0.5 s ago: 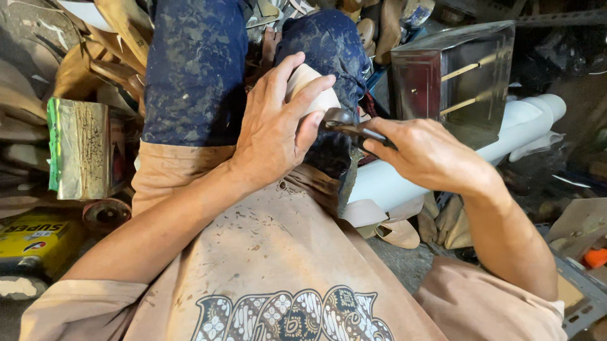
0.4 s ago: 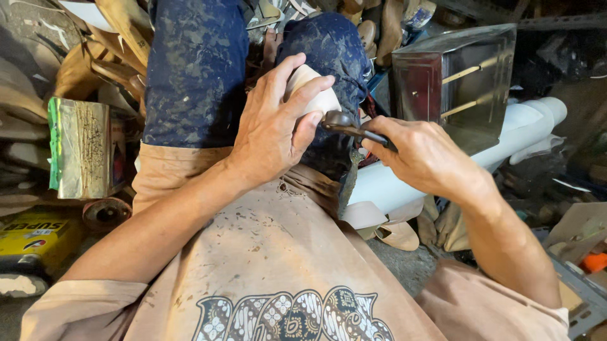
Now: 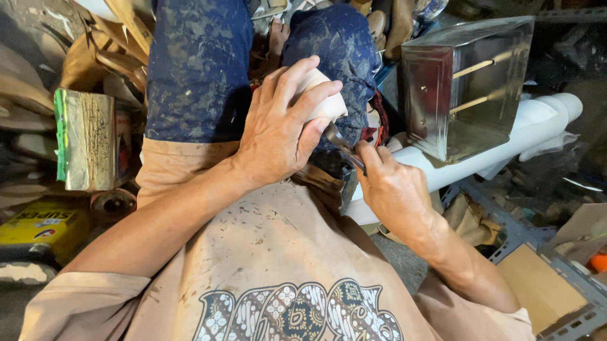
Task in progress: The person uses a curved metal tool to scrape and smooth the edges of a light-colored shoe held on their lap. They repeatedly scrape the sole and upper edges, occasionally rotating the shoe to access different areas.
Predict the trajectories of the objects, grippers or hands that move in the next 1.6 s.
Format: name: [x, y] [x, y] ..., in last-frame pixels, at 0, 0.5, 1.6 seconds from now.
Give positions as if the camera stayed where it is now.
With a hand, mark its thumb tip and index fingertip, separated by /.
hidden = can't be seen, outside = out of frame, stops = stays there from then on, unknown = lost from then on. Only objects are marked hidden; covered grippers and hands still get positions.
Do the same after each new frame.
light-colored shoe: [320, 96] [320, 98] [306, 87]
dark metal pincers: [347, 152] [348, 146] [307, 178]
left hand: [325, 118]/[336, 83] [322, 115]/[333, 83] [325, 105]/[301, 44]
right hand: [358, 168]/[362, 151] [346, 159]/[350, 173] unknown

